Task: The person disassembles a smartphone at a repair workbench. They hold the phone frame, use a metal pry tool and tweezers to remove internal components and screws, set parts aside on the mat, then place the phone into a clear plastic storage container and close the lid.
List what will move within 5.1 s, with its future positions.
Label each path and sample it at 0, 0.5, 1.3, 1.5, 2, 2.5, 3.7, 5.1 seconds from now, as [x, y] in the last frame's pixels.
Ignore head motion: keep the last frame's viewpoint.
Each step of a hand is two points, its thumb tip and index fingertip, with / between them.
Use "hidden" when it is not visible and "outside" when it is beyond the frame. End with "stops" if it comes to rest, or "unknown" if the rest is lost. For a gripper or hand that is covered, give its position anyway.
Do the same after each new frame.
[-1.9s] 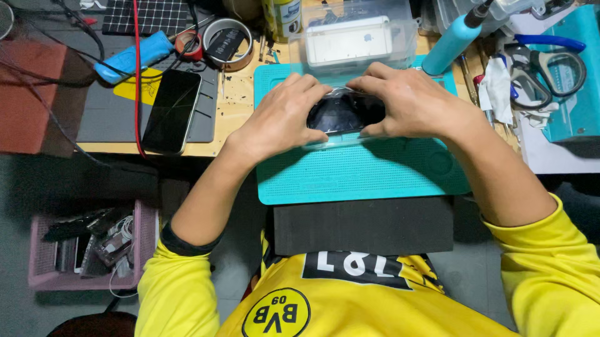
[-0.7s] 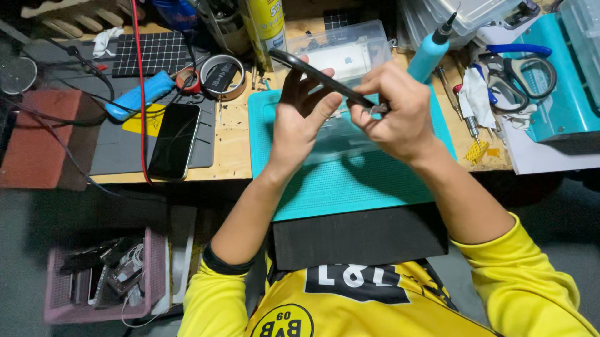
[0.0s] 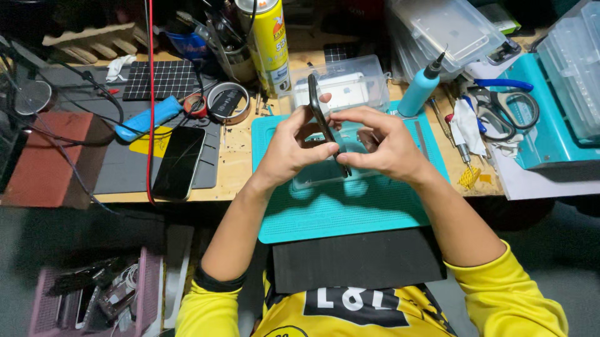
smartphone frame with exposed internals: [325, 126] [329, 123] [296, 112] [307, 107] [284, 99] [275, 98] [305, 114] [302, 119]
black smartphone screen panel: [328, 124] [346, 112] [321, 164] stops
small phone logic board: hidden hidden [301, 140] [313, 129] [345, 105] hidden hidden hidden
metal tweezers: [369, 139] [381, 133] [349, 149] [371, 136] [374, 118] [360, 136] [346, 154] [362, 147]
left hand: [334, 150]/[329, 98] [334, 147]/[340, 104] [262, 99]/[318, 93] [278, 105]/[323, 94] [257, 102]/[297, 77] [232, 96]/[288, 69] [268, 106]/[323, 98] [259, 108]/[317, 99]
right hand: [342, 161]/[334, 120] [359, 153]/[351, 103] [344, 171]/[338, 144] [344, 139]/[350, 128] [351, 116]/[354, 108] [355, 137]/[353, 130] [330, 159]/[324, 143] [342, 152]/[338, 135]

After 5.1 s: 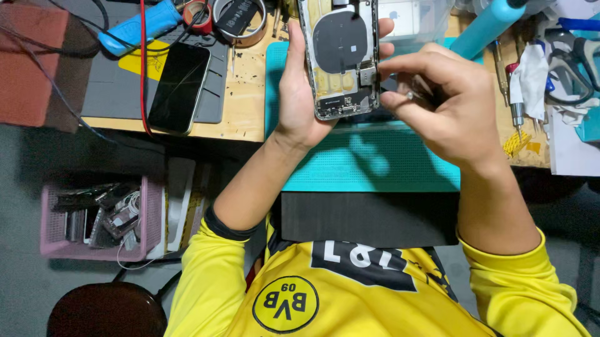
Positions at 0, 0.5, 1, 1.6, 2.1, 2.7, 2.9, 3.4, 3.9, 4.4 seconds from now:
smartphone frame with exposed internals: [341, 45] [347, 52] [344, 51] [275, 47] [271, 50] [323, 66] [321, 68] [270, 59] [254, 56] [278, 55]
black smartphone screen panel: [370, 117] [370, 117] [370, 117] [370, 117] [370, 117] [370, 117] [368, 112] [366, 103] [370, 97] [396, 63]
small phone logic board: hidden hidden hidden hidden hidden [368, 55] [331, 69] [268, 59] [253, 55] [274, 55]
metal tweezers: [415, 94] [443, 85] [403, 119] [394, 89] [394, 83] [425, 51] [410, 66] [383, 92] [392, 85] [429, 50]
left hand: [285, 23]/[366, 18] [291, 24]/[374, 28] [293, 36]/[367, 34] [234, 46]/[280, 16] [231, 43]/[282, 23] [323, 57]/[345, 46] [304, 61]/[339, 54] [245, 51]/[277, 23] [217, 57]/[252, 19] [266, 74]/[286, 52]
right hand: [387, 97]/[387, 73] [404, 84]/[400, 75] [368, 125]/[369, 87] [383, 112]/[380, 71] [398, 98]/[396, 79] [384, 55]/[390, 46] [338, 61]/[345, 53] [387, 119]/[380, 79] [393, 118]/[377, 62] [413, 98]/[419, 38]

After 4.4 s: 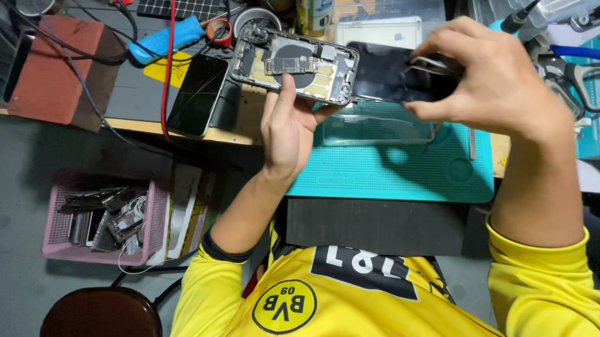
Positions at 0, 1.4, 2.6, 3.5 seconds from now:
smartphone frame with exposed internals: [294, 66] [349, 82] [389, 120] [389, 120]
black smartphone screen panel: [401, 74] [350, 75] [389, 117] [389, 117]
metal tweezers: [431, 66] [385, 77] [430, 109] [427, 110]
clear plastic container with hinged lid: [377, 120] [377, 120] [377, 120] [395, 121]
left hand: [284, 81]/[302, 63] [361, 122]/[381, 97] [371, 58]/[364, 51] [347, 153]/[344, 131]
right hand: [416, 108]/[422, 55] [366, 109]/[360, 60] [399, 111]/[411, 99] [418, 154]/[421, 112]

